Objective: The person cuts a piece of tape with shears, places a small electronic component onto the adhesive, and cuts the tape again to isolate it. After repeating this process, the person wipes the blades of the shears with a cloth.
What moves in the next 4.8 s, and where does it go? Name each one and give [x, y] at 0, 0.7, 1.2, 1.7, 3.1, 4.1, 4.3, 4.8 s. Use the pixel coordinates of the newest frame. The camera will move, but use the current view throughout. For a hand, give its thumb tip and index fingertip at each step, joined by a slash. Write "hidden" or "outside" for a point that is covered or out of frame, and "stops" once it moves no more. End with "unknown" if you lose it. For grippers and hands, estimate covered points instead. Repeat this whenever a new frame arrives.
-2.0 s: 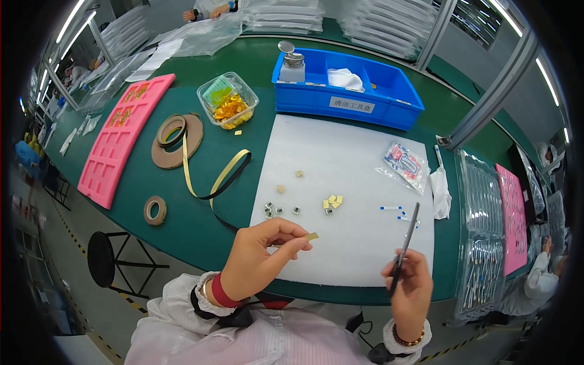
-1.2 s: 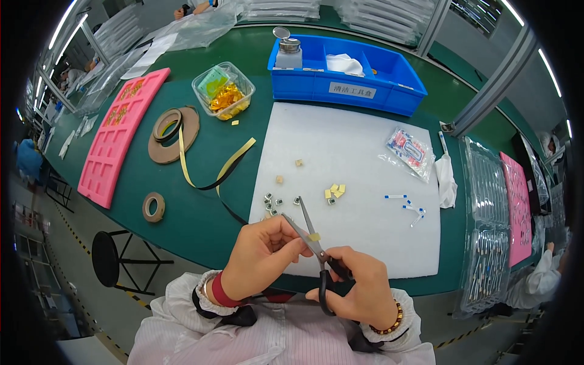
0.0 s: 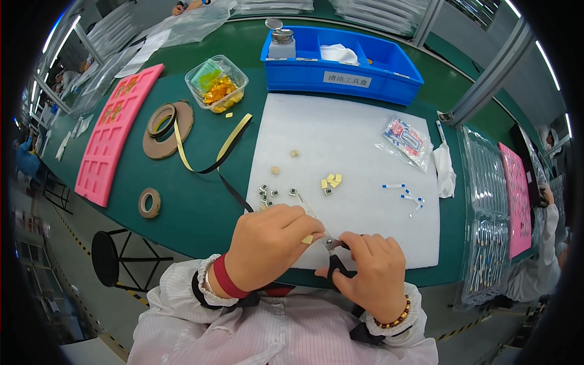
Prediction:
black-handled scissors: [330, 244] [339, 246] [321, 248] [320, 247] [316, 247] [321, 245] [336, 242] [375, 229]
left hand: [318, 232]/[319, 222] [286, 221]/[299, 197] [294, 233]/[299, 228] [288, 237]/[295, 228] [294, 236]/[275, 230] [300, 228]/[301, 218] [303, 220]/[300, 214] [292, 218]/[298, 203]
right hand: [327, 269]/[346, 244] [324, 273]/[347, 247] [307, 279]/[327, 251] [303, 279]/[324, 249] [301, 281]/[323, 251] [317, 267]/[338, 246] [333, 266]/[353, 244] [349, 250]/[376, 229]

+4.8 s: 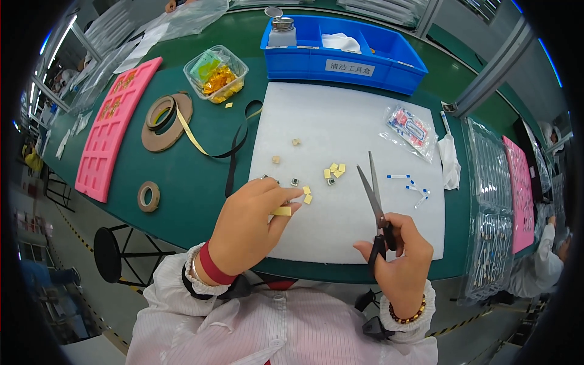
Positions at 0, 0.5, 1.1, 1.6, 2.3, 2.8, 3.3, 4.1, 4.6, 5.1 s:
black-handled scissors: [381, 221] [334, 224] [354, 216] [328, 241] [327, 240] [327, 240] [334, 235] [384, 224] [349, 220] [334, 232]
long yellow and black tape strip: [247, 119] [239, 124] [248, 134] [248, 133] [248, 133] [249, 134] [245, 130] [246, 129] [236, 140] [235, 140]
small yellow tape square: hidden hidden hidden hidden hidden hidden [322, 209] [313, 206] [307, 204] [307, 204]
left hand: [294, 209]/[300, 193] [304, 238]/[314, 222] [309, 235]/[307, 229] [301, 219]/[301, 220] [301, 226]/[302, 222] [301, 226]/[302, 222] [285, 210]/[284, 207] [307, 204]/[304, 199] [303, 231]/[308, 228] [294, 220]/[295, 220]
right hand: [353, 243]/[381, 220] [301, 254]/[319, 221] [323, 241]/[340, 212] [309, 278]/[334, 246] [307, 275]/[329, 246] [307, 273]/[329, 245] [318, 263]/[345, 238] [367, 248]/[396, 229] [317, 243]/[341, 214] [308, 265]/[334, 232]

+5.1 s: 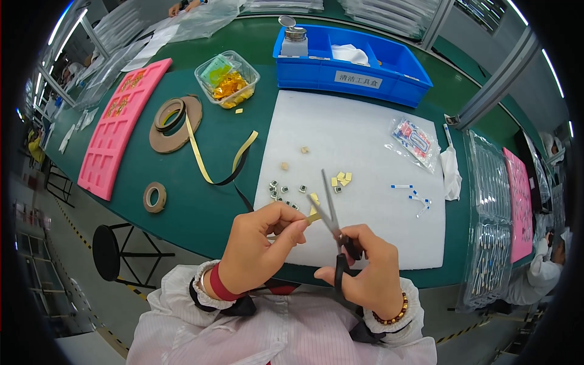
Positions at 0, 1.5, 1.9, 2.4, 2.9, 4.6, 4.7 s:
black-handled scissors: [339, 237] [329, 243] [335, 237] [388, 226] [368, 230] [341, 237] [344, 235]
long yellow and black tape strip: [246, 145] [245, 144] [249, 138] [254, 136] stops
small black and yellow tape square: hidden hidden [320, 220] hidden hidden [301, 217] [301, 217]
left hand: [301, 225]/[302, 225] [303, 232]/[306, 229] [298, 219]/[301, 202] [310, 210]/[306, 202] [283, 201]/[302, 191] [289, 211]/[289, 208] [282, 204]/[280, 199]
right hand: [313, 269]/[339, 238] [309, 270]/[334, 247] [326, 259]/[351, 242] [372, 248]/[399, 230] [347, 252]/[376, 230] [325, 262]/[352, 241] [329, 259]/[356, 239]

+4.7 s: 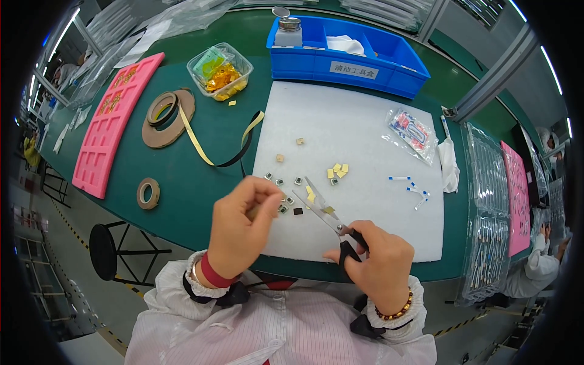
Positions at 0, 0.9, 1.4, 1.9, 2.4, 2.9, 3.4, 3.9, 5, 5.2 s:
black-handled scissors: [342, 229] [373, 227] [343, 236] [346, 237] [350, 252] [359, 265] [353, 262] [350, 260] [341, 262] [342, 258]
long yellow and black tape strip: [251, 127] [253, 125] [234, 133] [235, 134] [240, 138] [246, 140] stops
small yellow tape square: [328, 210] [314, 206] [306, 205] stops
left hand: [279, 197]/[276, 192] [301, 194]/[307, 179] [288, 215]/[297, 199] [274, 208]/[284, 196] [295, 232]/[303, 226] [320, 276]/[329, 271] [321, 275]/[321, 270] [320, 269]/[322, 263] [324, 274]/[316, 268] [323, 272]/[315, 268]
right hand: [327, 254]/[355, 233] [359, 249]/[389, 227] [328, 259]/[354, 233] [334, 254]/[363, 219] [347, 253]/[363, 226] [349, 253]/[375, 244] [357, 248]/[354, 241] [365, 249]/[356, 238] [358, 257]/[346, 241] [357, 258]/[347, 239]

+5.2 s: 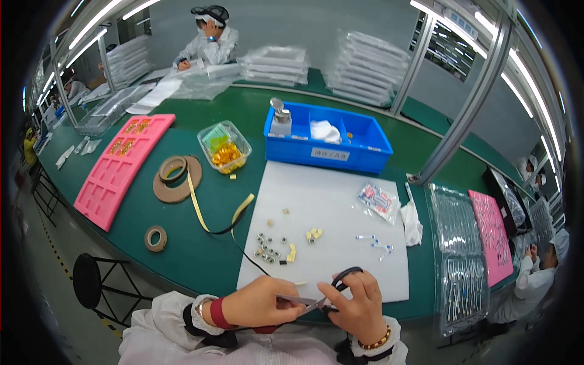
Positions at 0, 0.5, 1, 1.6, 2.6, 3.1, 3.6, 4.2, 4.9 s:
black-handled scissors: [318, 304] [320, 308] [343, 294] [346, 279] [281, 266] [284, 268] [286, 273] [288, 271] [250, 287]
white wiping cloth: [412, 224] [412, 224] [412, 224] [412, 224] [411, 225] [423, 191] [353, 143] [312, 132] [311, 144]
left hand: [302, 312]/[296, 310] [299, 310]/[295, 311] [263, 271]/[265, 280] [232, 244]/[226, 224] [283, 270]/[290, 273] [280, 277]/[292, 265] [286, 282]/[294, 277] [289, 274]/[287, 281] [251, 290]/[245, 291]
right hand: [332, 305]/[322, 287] [331, 304]/[323, 287] [340, 293]/[352, 274] [329, 289]/[357, 261] [416, 215]/[420, 217] [445, 170]/[440, 170] [337, 120]/[339, 123] [295, 122]/[290, 116] [304, 126]/[294, 122]

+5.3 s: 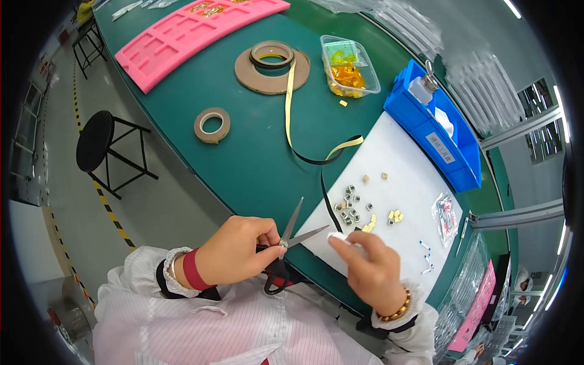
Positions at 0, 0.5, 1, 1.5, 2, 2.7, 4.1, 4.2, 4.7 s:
white wiping cloth: [339, 238] [308, 244] [303, 243] [311, 241] [311, 242] [308, 238] [298, 243] [312, 235] [305, 239]
right hand: [354, 257]/[334, 237] [316, 272]/[300, 246] [313, 270]/[302, 243] [316, 270]/[305, 240] [316, 251]/[313, 241] [318, 255]/[309, 238] [316, 262]/[303, 243] [323, 258]/[312, 237] [326, 259]/[312, 237]

